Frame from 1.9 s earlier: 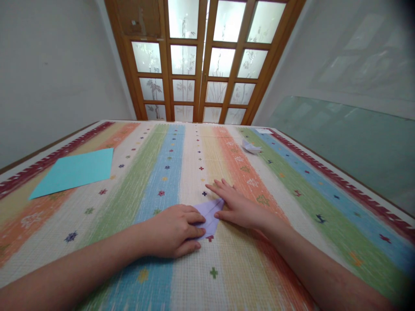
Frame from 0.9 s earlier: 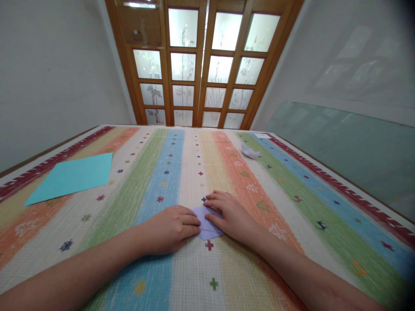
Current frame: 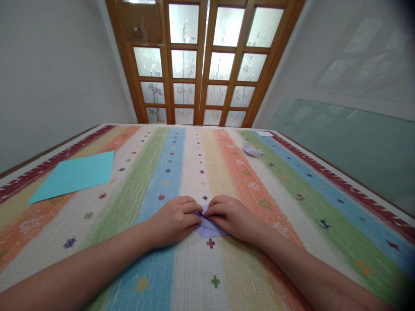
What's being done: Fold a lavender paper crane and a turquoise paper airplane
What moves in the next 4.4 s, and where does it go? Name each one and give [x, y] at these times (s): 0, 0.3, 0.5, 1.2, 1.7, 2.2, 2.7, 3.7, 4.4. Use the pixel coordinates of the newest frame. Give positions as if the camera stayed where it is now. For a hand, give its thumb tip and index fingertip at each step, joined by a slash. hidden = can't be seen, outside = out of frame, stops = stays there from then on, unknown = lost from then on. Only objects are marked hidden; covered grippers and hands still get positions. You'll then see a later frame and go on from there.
left hand: [200, 224]/[202, 225] [200, 225]/[209, 221] [199, 226]/[207, 223] [199, 225]/[208, 222] [198, 227]/[207, 223] [199, 224]/[207, 223] [198, 227]/[208, 224] [196, 227]/[206, 224] [198, 227]/[212, 220]

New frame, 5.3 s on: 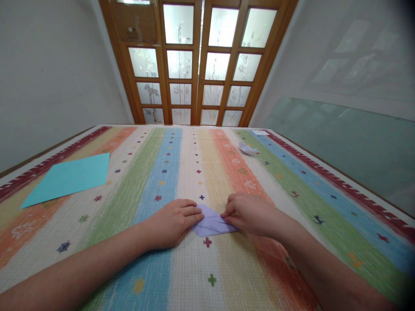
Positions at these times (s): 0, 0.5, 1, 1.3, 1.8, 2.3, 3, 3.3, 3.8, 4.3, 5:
lavender origami paper, partly folded: [207, 221] [202, 222] [200, 220] [200, 220] [201, 221] [200, 220] [199, 220] [199, 219] [198, 219] [198, 219] [198, 208]
left hand: [193, 226]/[206, 218] [196, 225]/[208, 218] [194, 225]/[196, 203] [193, 222]/[189, 197] [198, 220]/[202, 212] [188, 220]/[194, 210] [180, 219]/[181, 212] [166, 212]/[170, 210] [176, 208]/[177, 210] [193, 221]/[193, 209] [185, 210]/[187, 209]
right hand: [225, 216]/[228, 223] [209, 231]/[206, 231] [210, 231]/[207, 231] [210, 231]/[207, 232] [208, 229]/[207, 231] [214, 231]/[209, 234] [223, 237]/[225, 243] [222, 236]/[225, 243] [206, 229]/[211, 229] [204, 221]/[203, 208] [211, 210]/[210, 211]

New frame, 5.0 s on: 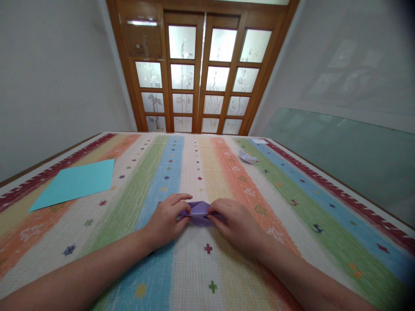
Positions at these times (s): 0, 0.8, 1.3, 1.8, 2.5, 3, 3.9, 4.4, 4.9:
lavender origami paper, partly folded: [199, 213] [199, 224] [198, 225] [200, 229] [198, 232] stops
left hand: [186, 216]/[189, 215] [195, 232]/[196, 231] [196, 228]/[196, 211] [195, 221]/[196, 221] [196, 223]/[197, 224] [196, 221]/[199, 215] [196, 224]/[199, 224] [195, 224]/[197, 225] [195, 230]/[196, 227]
right hand: [212, 216]/[211, 217] [206, 240]/[207, 239] [202, 218]/[199, 211] [203, 219]/[205, 215] [203, 226]/[200, 228] [201, 218]/[204, 219] [204, 227]/[201, 230] stops

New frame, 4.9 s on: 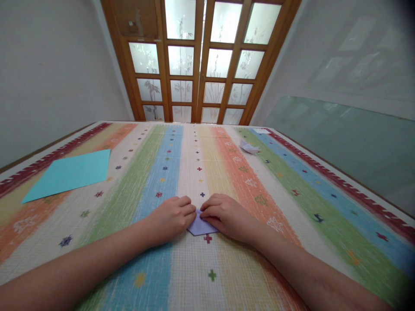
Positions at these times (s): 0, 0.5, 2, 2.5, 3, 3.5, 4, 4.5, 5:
left hand: [194, 221]/[195, 218] [194, 222]/[192, 220] [198, 241]/[199, 221] [196, 223]/[197, 222] [195, 226]/[202, 222] [197, 231]/[198, 227] [193, 224]/[199, 226] [185, 222]/[197, 224] [183, 225]/[205, 228]
right hand: [203, 217]/[201, 221] [204, 217]/[202, 220] [209, 224]/[207, 224] [208, 228]/[205, 228] [208, 229]/[201, 229] [205, 217]/[205, 220] [203, 226]/[201, 228] [201, 217]/[204, 220] [202, 215]/[204, 218]

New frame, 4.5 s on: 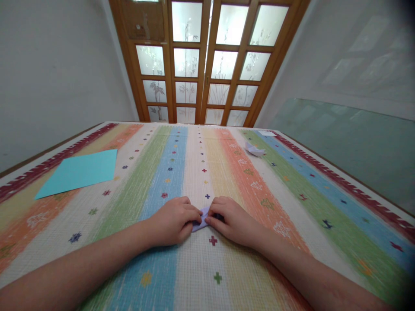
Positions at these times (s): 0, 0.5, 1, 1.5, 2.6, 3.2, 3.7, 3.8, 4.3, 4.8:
left hand: [190, 224]/[203, 226] [188, 227]/[210, 230] [189, 227]/[208, 229] [192, 229]/[209, 229] [204, 228]/[206, 227] [188, 230]/[201, 237] [197, 235]/[205, 228] [198, 237]/[204, 229] [195, 217]/[196, 218] [193, 231]/[198, 229]
right hand: [207, 219]/[210, 222] [207, 217]/[210, 220] [207, 216]/[211, 220] [208, 217]/[212, 218] [216, 218]/[210, 222] [218, 224]/[207, 232] [215, 228]/[207, 231] [214, 228]/[207, 230] [211, 223]/[205, 222] [208, 220]/[203, 217]

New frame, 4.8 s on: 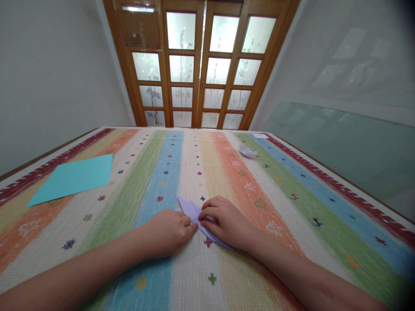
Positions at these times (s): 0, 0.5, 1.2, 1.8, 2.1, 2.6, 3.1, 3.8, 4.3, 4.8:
lavender origami paper, partly folded: [199, 220] [203, 222] [209, 208] [211, 190] [200, 189] [198, 196] [199, 199] [195, 206] [200, 198] [201, 185]
left hand: [188, 234]/[193, 231] [190, 232]/[195, 229] [191, 222]/[189, 225] [194, 218]/[193, 218] [197, 180]/[198, 191] [199, 189]/[191, 196] [198, 185]/[193, 196] [193, 183]/[190, 196] [201, 193]/[193, 198] [199, 199]/[198, 200]
right hand: [203, 222]/[198, 219] [205, 213]/[199, 210] [209, 203]/[209, 193] [213, 187]/[214, 183] [204, 184]/[205, 184] [202, 192]/[207, 198] [202, 191]/[204, 196] [199, 192]/[204, 200] [207, 184]/[205, 189] [201, 200]/[198, 194]

